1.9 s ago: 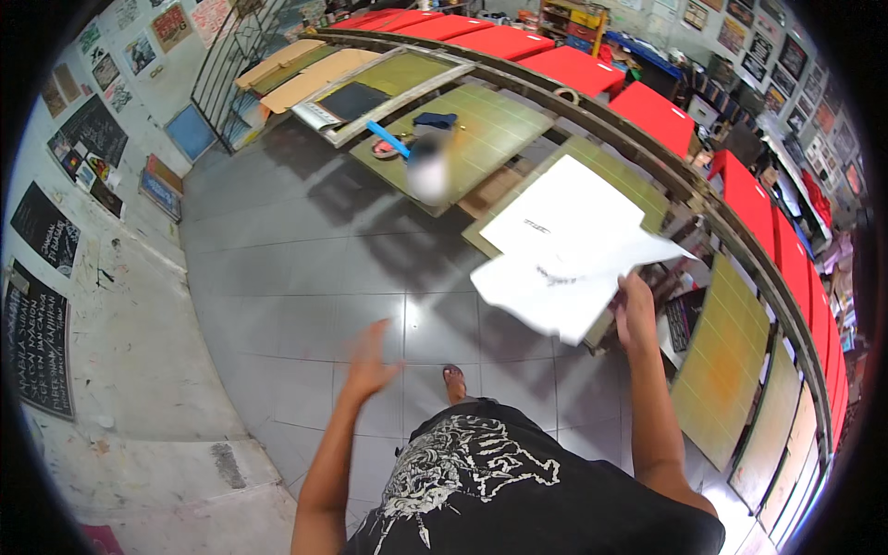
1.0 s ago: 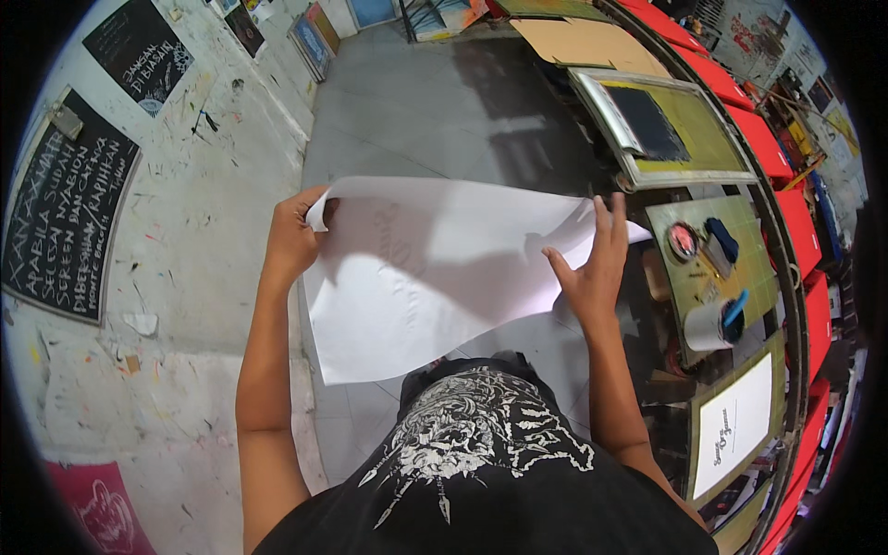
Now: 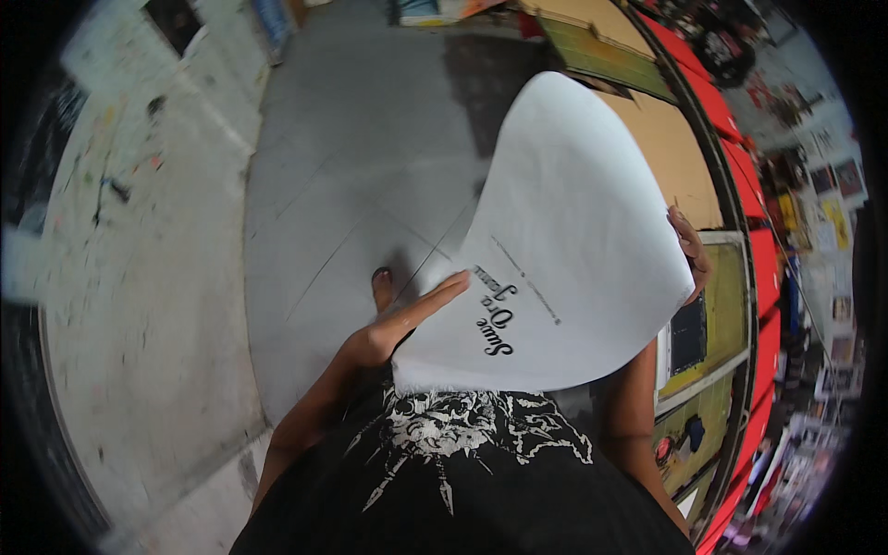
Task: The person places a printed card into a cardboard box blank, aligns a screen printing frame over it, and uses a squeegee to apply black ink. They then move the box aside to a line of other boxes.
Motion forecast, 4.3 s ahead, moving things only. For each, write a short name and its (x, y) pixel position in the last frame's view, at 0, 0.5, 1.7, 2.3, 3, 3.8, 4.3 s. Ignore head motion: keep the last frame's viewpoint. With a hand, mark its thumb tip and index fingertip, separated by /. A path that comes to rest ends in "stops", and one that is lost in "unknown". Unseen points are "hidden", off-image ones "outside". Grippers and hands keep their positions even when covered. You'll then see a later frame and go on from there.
white paper sheet with black logo: (562, 250) (591, 230) (639, 76) (661, 109) (655, 155) stops
left hand: (420, 354)/(471, 297) (462, 244)/(506, 260) (572, 36)/(585, 31) (667, 55)/(664, 73) (620, 120)/(621, 125) (606, 122)/(618, 116) (605, 120)/(616, 116)
right hand: (661, 244)/(679, 243) (669, 203)/(685, 212) (672, 122)/(677, 117) (615, 123)/(623, 118) (617, 153)/(637, 164) (610, 195)/(625, 204) (607, 192)/(624, 201)

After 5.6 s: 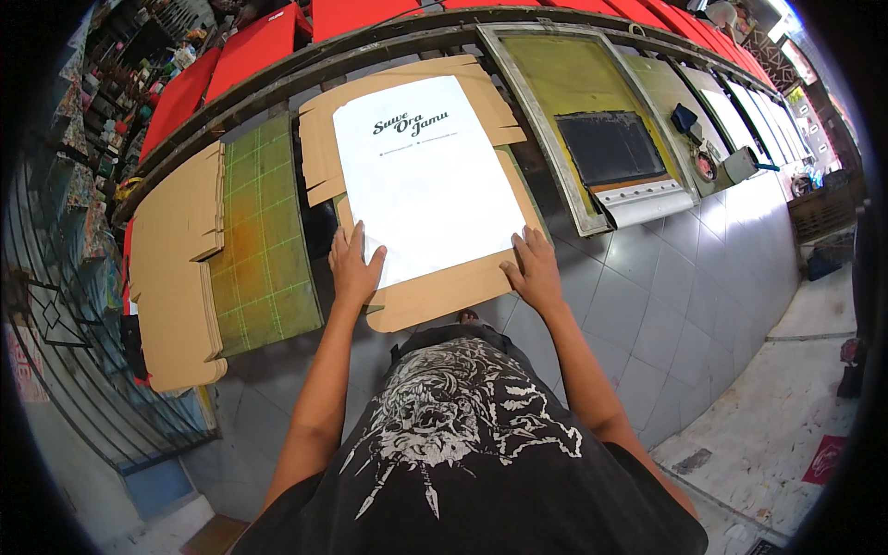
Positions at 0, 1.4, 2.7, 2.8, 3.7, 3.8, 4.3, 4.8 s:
screen printing frame with yellow mesh: (594, 117) (601, 116) (415, 168) stops
aluminium-handled squeegee: (644, 203) (644, 203) (644, 203) (644, 203) (644, 203) (644, 203) (459, 281) (443, 239)
left hand: (380, 251)/(359, 225) (544, 197)/(538, 210) (320, 278)/(333, 283) (322, 280)/(334, 283) (336, 285)/(319, 279) (352, 300)/(324, 283) (399, 325)/(396, 295) (365, 270)/(371, 242)
right hand: (506, 265)/(518, 238) (697, 189)/(688, 193) (569, 213)/(561, 227) (571, 211)/(562, 227) (569, 225)/(579, 208) (549, 266)/(553, 234) (537, 272)/(520, 249) (522, 221)/(506, 198)

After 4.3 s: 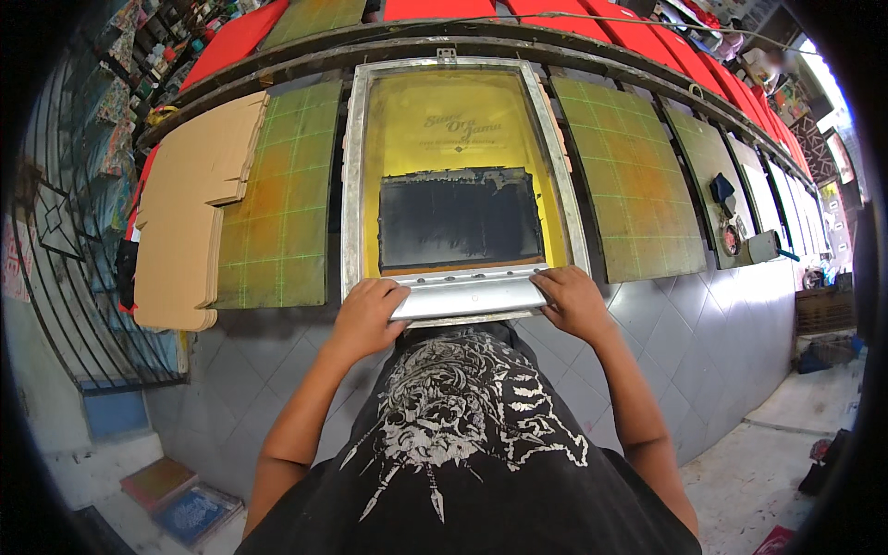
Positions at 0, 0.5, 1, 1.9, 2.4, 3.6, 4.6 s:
screen printing frame with yellow mesh: (455, 176) (455, 176) (455, 176) (455, 176) (455, 176) (456, 180) (625, 177)
aluminium-handled squeegee: (469, 294) (466, 240) (459, 178) (468, 296) (472, 307) (676, 258) (676, 258)
left hand: (401, 324)/(406, 293) (381, 260)/(395, 234) (392, 189)/(400, 173) (393, 312)/(404, 288) (397, 327)/(406, 300) (346, 284)/(347, 293) (551, 274)/(541, 280)
right hand: (549, 306)/(539, 279) (548, 252)/(539, 225) (527, 185)/(523, 169) (544, 293)/(539, 278) (548, 309)/(542, 289) (591, 263)/(585, 276) (714, 280)/(704, 282)

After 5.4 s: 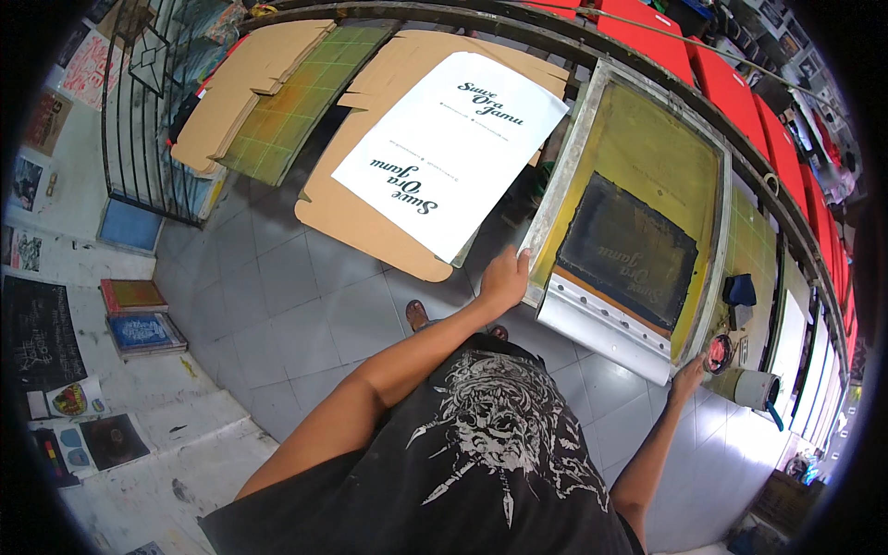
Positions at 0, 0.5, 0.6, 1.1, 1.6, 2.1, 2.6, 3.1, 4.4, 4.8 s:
white paper sheet with black logo: (451, 150) (451, 150) (451, 150) (451, 150) (451, 150) (458, 151) (468, 156) (468, 154) (456, 168) (460, 151)
screen printing frame with yellow mesh: (641, 212) (643, 211) (638, 204) (639, 193) (636, 191) (637, 182) stops
left hand: (526, 251)/(516, 262) (522, 253)/(511, 262) (515, 252)/(505, 261) (525, 236)/(514, 242) (520, 247)/(506, 230) (363, 157)/(351, 150) (362, 168)/(361, 160) (362, 172)/(362, 162) (350, 178)/(350, 167) (358, 170)/(358, 162)
right hand: (699, 354)/(695, 357) (697, 358)/(687, 363) (696, 346)/(681, 359) (701, 326)/(686, 336) (693, 324)/(681, 334) (693, 383)/(697, 375) (480, 258)/(500, 251) (531, 172)/(543, 170) (576, 34)/(587, 40) (468, 244)/(496, 238)

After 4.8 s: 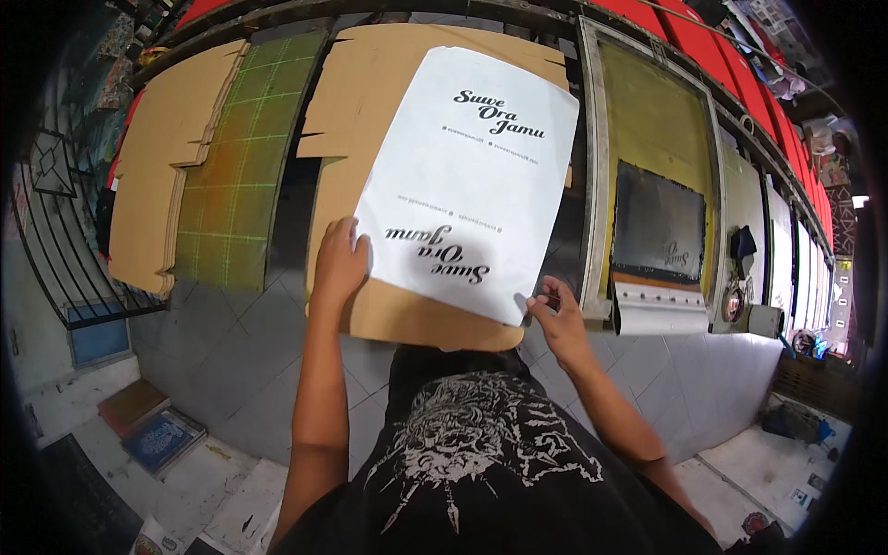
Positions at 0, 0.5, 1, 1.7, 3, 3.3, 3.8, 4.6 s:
white paper sheet with black logo: (469, 175) (467, 170) (466, 164) (790, 452) (804, 300) (781, 291) stops
left hand: (361, 238)/(355, 224) (358, 226)/(356, 212) (343, 218)/(345, 206) (562, 355)/(569, 345) (585, 423)/(577, 428) (601, 432)/(593, 437) (568, 439)/(563, 444) (562, 277)/(534, 261)
right hand: (529, 300)/(547, 278) (531, 278)/(543, 270) (537, 228)/(543, 226) (767, 434)/(765, 432) (786, 316)/(786, 314) (779, 307)/(779, 304) (783, 344)/(783, 343) (721, 277)/(714, 269)

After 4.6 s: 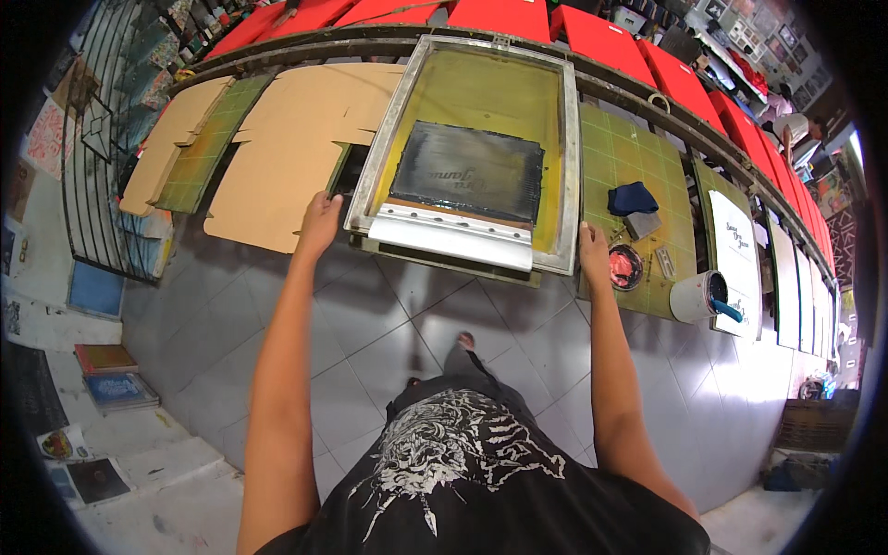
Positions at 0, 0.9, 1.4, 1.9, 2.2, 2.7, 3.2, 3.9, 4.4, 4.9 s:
screen printing frame with yellow mesh: (479, 139) (457, 154) (298, 158) (311, 154) (299, 148) (299, 152) (303, 153) (298, 153) (291, 153) (273, 148)
aluminium-handled squeegee: (452, 236) (452, 236) (452, 236) (452, 236) (452, 236) (452, 236) (452, 236) (270, 249) (280, 213) (272, 199)
left hand: (337, 197)/(330, 194) (317, 202)/(320, 216) (199, 211)/(208, 220) unknown
right hand: (584, 225)/(586, 226) (576, 273)/(569, 269) (375, 248)/(384, 249) (352, 214)/(361, 219) (359, 211)/(359, 221) (355, 211)/(362, 213) (359, 213)/(367, 216) (279, 258)/(273, 234) (274, 205)/(279, 187) (284, 197)/(294, 171)

